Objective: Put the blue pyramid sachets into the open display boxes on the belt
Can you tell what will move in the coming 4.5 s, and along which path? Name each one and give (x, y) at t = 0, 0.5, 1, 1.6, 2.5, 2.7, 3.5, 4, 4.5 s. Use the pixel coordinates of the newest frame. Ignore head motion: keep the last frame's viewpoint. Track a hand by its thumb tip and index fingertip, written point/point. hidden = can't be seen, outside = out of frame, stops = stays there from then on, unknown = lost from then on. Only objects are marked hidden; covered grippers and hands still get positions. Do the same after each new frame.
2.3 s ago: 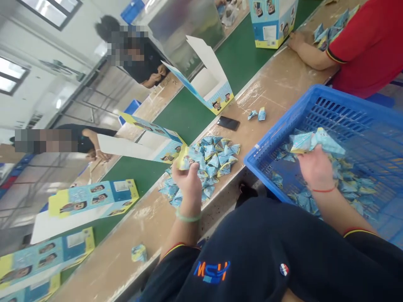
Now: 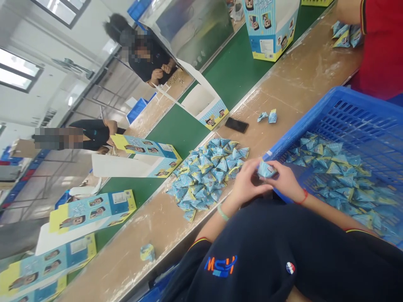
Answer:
blue pyramid sachet: (266, 170) (162, 170) hidden hidden hidden hidden hidden hidden hidden
blue pyramid sachet: hidden hidden hidden (292, 153) (285, 148) (260, 162) hidden hidden hidden
left hand: (269, 184)/(261, 161) (187, 166)/(179, 160) (192, 171)/(181, 167) (283, 170)/(278, 164) (190, 169)/(177, 168) (232, 168)/(225, 156) (204, 154)/(200, 148) (209, 163)/(207, 162) (216, 169)/(214, 168)
right hand: (259, 178)/(261, 168) (309, 167)/(309, 164) (280, 175)/(280, 175) (284, 172)/(288, 163) (287, 161)/(284, 156) (266, 175)/(261, 173) (316, 182)/(329, 186) (310, 186)/(319, 191) (288, 169)/(297, 171)

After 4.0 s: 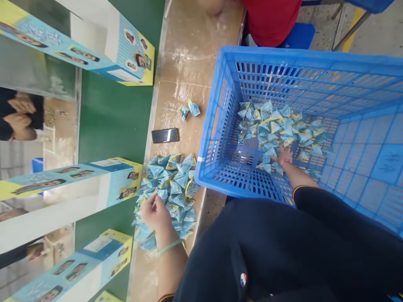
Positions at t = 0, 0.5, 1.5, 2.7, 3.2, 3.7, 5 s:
handful of blue pyramid sachets: hidden hidden hidden (122, 205) hidden hidden (102, 224)
blue pyramid sachet: hidden hidden hidden (110, 280) outside hidden hidden
left hand: (158, 197)/(158, 194) (171, 196)/(171, 194) (164, 196)/(166, 193) (106, 283)/(114, 276) outside/(120, 291) (131, 284)/(116, 272) (118, 256)/(107, 252)
right hand: (270, 149)/(279, 148) (245, 146)/(254, 142) unknown

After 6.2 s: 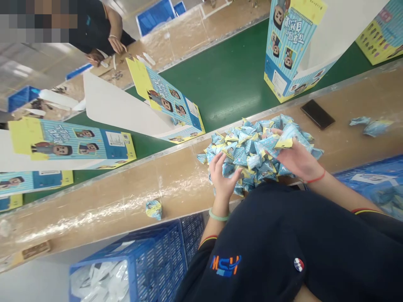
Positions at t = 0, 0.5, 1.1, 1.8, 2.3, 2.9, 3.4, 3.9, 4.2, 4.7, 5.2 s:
handful of blue pyramid sachets: (286, 138) (293, 136) (331, 146) (290, 131) hidden hidden hidden hidden hidden hidden hidden
blue pyramid sachet: (269, 144) (188, 146) hidden hidden hidden hidden hidden hidden hidden hidden hidden
blue pyramid sachet: hidden hidden hidden hidden (282, 153) (265, 72) hidden hidden hidden hidden hidden
open blue and yellow display box: (296, 55) (296, 55) (296, 55) (296, 55) (296, 55) (296, 55) (296, 55) (258, 82) (255, 90) (245, 98) (235, 93)
left hand: (244, 167)/(230, 152) (208, 153)/(203, 148) (237, 171)/(229, 158) (220, 169)/(216, 163) (216, 167)/(214, 163) (213, 162)/(213, 160) (234, 141)/(233, 135) (254, 120)/(254, 112) (251, 130)/(251, 122) (245, 133)/(245, 125) (227, 119)/(220, 106)
right hand: (288, 133)/(269, 129) (297, 133)/(274, 131) (311, 150)/(306, 133) (285, 136)/(288, 130) (279, 154)/(280, 148) (260, 72)/(269, 51) (268, 159)/(261, 144) (269, 157)/(266, 153) (273, 155)/(268, 153) (282, 145)/(281, 148) (293, 139)/(279, 141)

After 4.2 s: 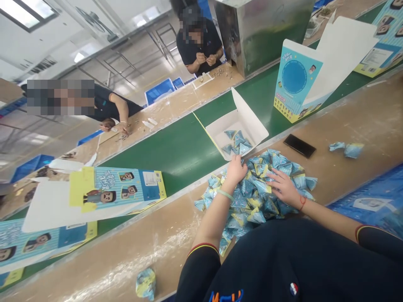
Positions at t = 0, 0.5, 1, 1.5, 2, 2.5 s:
blue pyramid sachet: hidden (276, 170) (281, 175) (309, 91) hidden hidden
open blue and yellow display box: (233, 134) (227, 141) (219, 137) (213, 139) (207, 145) (204, 146)
left hand: (244, 165)/(242, 157) (238, 169)/(237, 160) (218, 159)/(210, 148) (227, 170)/(229, 166) (234, 168)/(233, 159) (244, 169)/(244, 165)
right hand: (271, 187)/(266, 185) (276, 176)/(277, 179) (284, 168)/(272, 172) (308, 87)/(307, 94) (286, 136)/(287, 135) (258, 163)/(257, 163)

